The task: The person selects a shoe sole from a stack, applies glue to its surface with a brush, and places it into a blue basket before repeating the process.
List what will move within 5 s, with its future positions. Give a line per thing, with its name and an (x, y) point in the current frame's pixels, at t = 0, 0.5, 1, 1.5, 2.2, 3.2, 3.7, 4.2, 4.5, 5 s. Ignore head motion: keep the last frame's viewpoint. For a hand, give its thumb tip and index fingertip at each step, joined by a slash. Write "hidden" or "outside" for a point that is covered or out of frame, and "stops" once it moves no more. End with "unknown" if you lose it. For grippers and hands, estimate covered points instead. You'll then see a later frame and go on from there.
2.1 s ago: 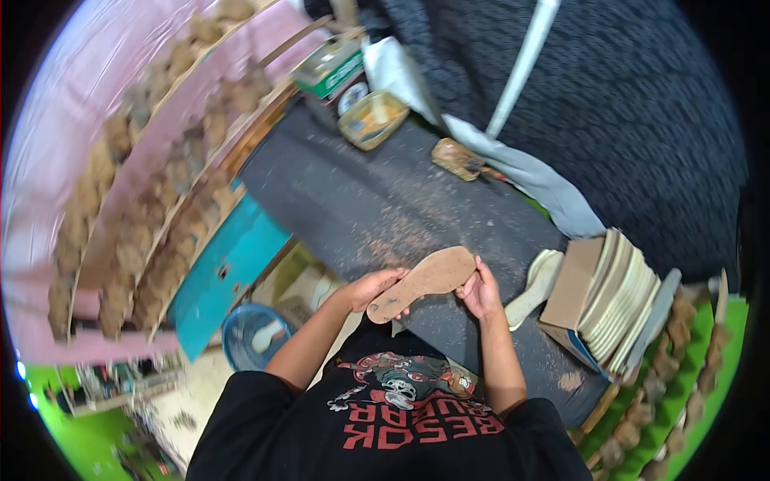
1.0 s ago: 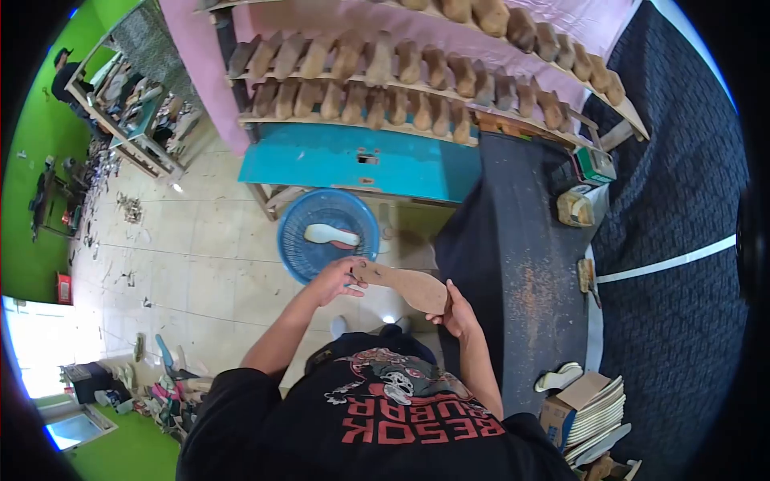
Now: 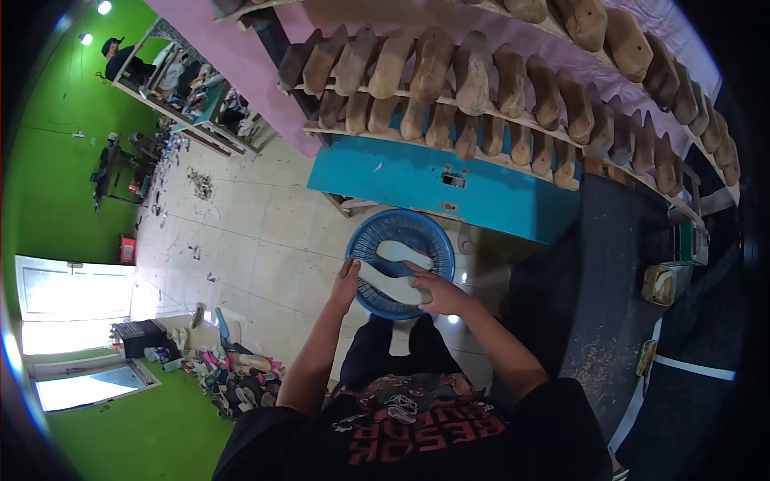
tan and white insole: (390, 285) (392, 275) (399, 259) (401, 255) (406, 253) (406, 256) (406, 256) (406, 256) hidden hidden
left hand: (358, 261)/(355, 256) (379, 269)/(364, 262) (387, 261)/(374, 250) (397, 265)/(381, 244) (397, 278)/(400, 252) (387, 288)/(403, 266) (435, 309)/(456, 302) (524, 397)/(544, 395) (550, 407)/(564, 403) (588, 402)/(597, 400)
right hand: (422, 308)/(414, 288) (416, 285)/(409, 272) (423, 268)/(415, 254) (415, 276)/(415, 253) (406, 283)/(406, 260) (440, 301)/(447, 283) (464, 394)/(475, 385) (510, 445)/(520, 437) (544, 466)/(552, 461) (571, 457)/(576, 453)

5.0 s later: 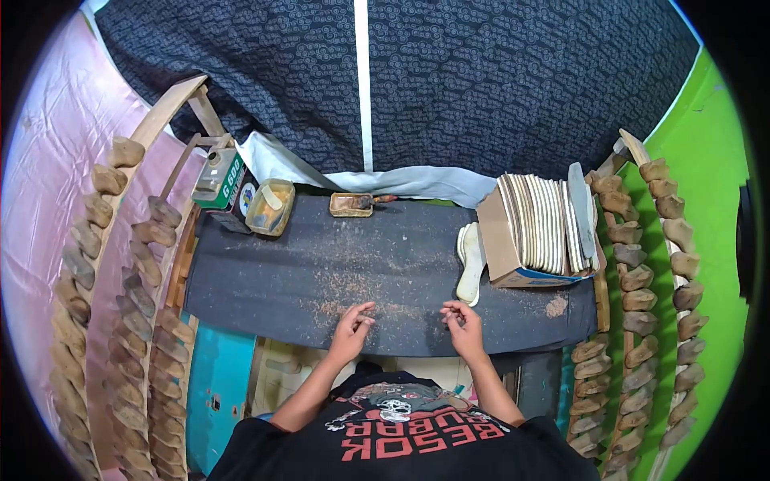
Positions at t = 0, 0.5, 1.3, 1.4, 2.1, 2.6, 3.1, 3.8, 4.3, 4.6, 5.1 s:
pink and white printed insole: (470, 263) (470, 263) (473, 264) (475, 266) (431, 259) (353, 244) (340, 258) (347, 268) (344, 269) (347, 262) (362, 245)
glue brush: (377, 200) (377, 200) (377, 200) (377, 200) (377, 200) (377, 200) (376, 200) (364, 193) (373, 193) (372, 193) (409, 187)
left hand: (367, 320)/(369, 303) (400, 289)/(408, 276) (465, 276)/(467, 262) (467, 276)/(470, 261) (420, 238)/(439, 239) (321, 228)/(354, 223) (308, 245)/(342, 240) (328, 255)/(352, 252) (327, 256)/(350, 253) (328, 249)/(352, 244) (342, 230)/(368, 229)
right hand: (449, 314)/(445, 307) (465, 303)/(467, 292) (468, 295)/(491, 276) (471, 298)/(491, 281) (441, 297)/(428, 283) (398, 262)/(393, 259) (373, 198)/(375, 205) (362, 185)/(367, 190) (373, 183)/(372, 190) (375, 182)/(373, 189) (423, 174)/(412, 182)

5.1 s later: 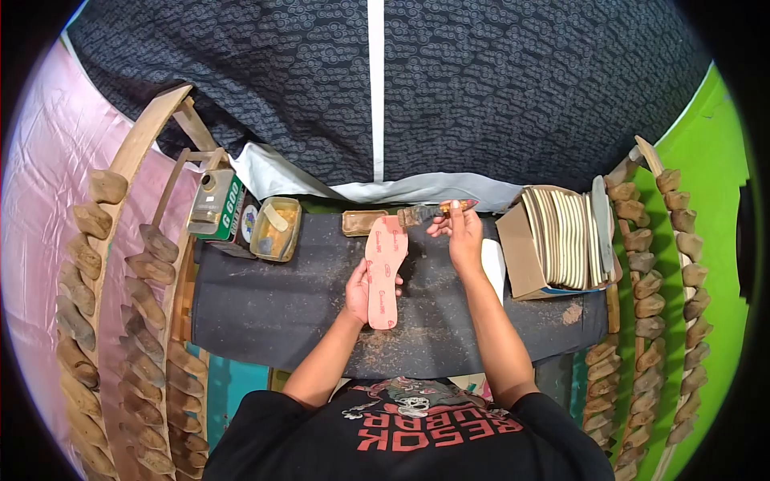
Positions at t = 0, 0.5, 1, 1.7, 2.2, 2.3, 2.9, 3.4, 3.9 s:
pink and white printed insole: (384, 272) (411, 270) (418, 268) (427, 278) (417, 279) (420, 282) (415, 286) (404, 285) (401, 278)
glue brush: (436, 210) (465, 211) (468, 209) (475, 219) (433, 270) (449, 246) (433, 249) (405, 267) (396, 269)
left hand: (364, 260)/(392, 257) (392, 256)/(423, 260) (395, 253)/(427, 260) (406, 262)/(438, 274) (394, 263)/(425, 267) (401, 268)/(432, 280) (397, 271)/(427, 280) (382, 271)/(412, 273) (379, 265)/(405, 262)
right hand: (455, 201)/(441, 208) (478, 204)/(470, 208) (477, 203)/(475, 207) (481, 217)/(481, 215) (437, 271)/(437, 263) (453, 243)/(453, 238) (434, 249)/(437, 245) (407, 267)/(410, 261) (401, 280)/(402, 272)

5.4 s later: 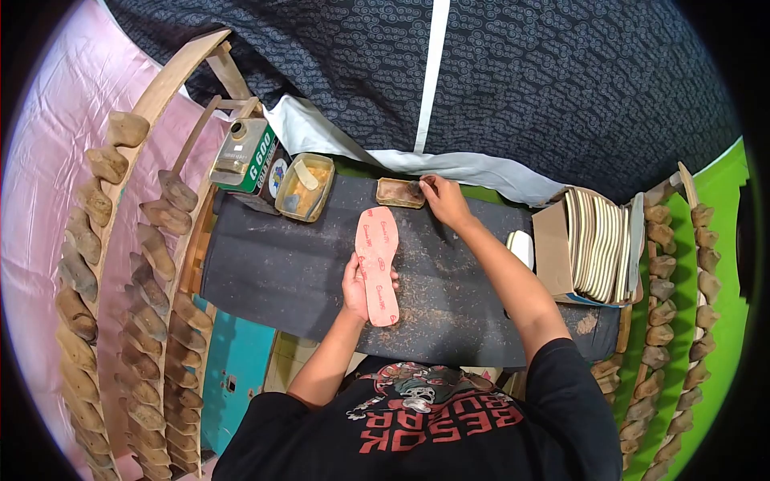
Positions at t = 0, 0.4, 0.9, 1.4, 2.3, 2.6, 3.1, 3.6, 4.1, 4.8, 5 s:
pink and white printed insole: (378, 266) (386, 248) (421, 221) (437, 232) (431, 227) (439, 234) (432, 218) (444, 218) (461, 224) (458, 223) (444, 208)
glue brush: (420, 188) (435, 174) (441, 247) (464, 215) (451, 292) (463, 234) (451, 287) (457, 250) (483, 217) (483, 232) (468, 272)
left hand: (354, 254)/(384, 250) (361, 236)/(390, 230) (394, 204)/(425, 200) (412, 211)/(445, 212) (407, 207)/(441, 207) (415, 212)/(447, 207) (405, 200)/(440, 200) (420, 197)/(454, 194) (439, 202)/(468, 195) (435, 200)/(467, 197) (418, 188)/(453, 185)
right hand: (422, 182)/(424, 182) (445, 172)/(440, 172) (449, 254)/(445, 242) (469, 226)/(468, 213) (456, 302)/(456, 288) (467, 237)/(468, 228) (454, 291)/(457, 283) (464, 247)/(468, 240) (492, 216)/(494, 212) (489, 231)/(491, 224) (472, 270)/(478, 263)

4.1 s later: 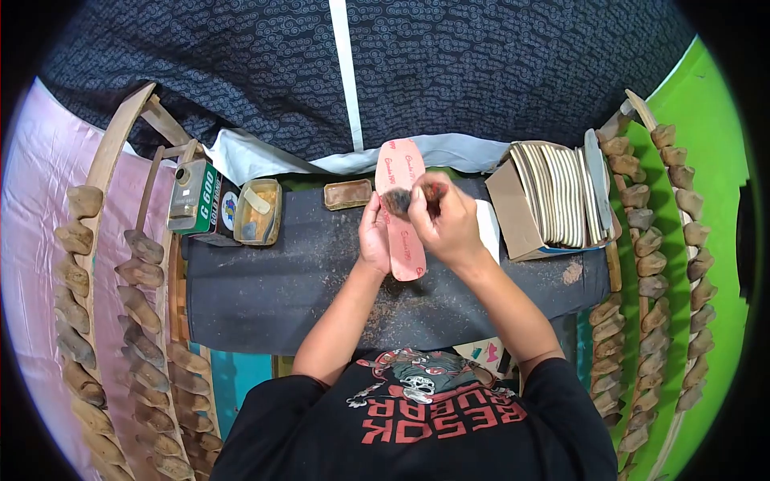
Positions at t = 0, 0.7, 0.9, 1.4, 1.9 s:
pink and white printed insole: (402, 209) (400, 209) (382, 198) (388, 203) (402, 208)
glue brush: (411, 197) (416, 212) (410, 254) (410, 245) (446, 209)
left hand: (375, 194)/(402, 180) (371, 193)/(402, 181) (352, 186)/(385, 174) (359, 191)/(396, 184) (374, 193)/(408, 182)
right hand: (420, 193)/(422, 188) (422, 209)/(422, 202) (414, 252)/(418, 243) (414, 243)/(417, 237) (456, 202)/(459, 199)

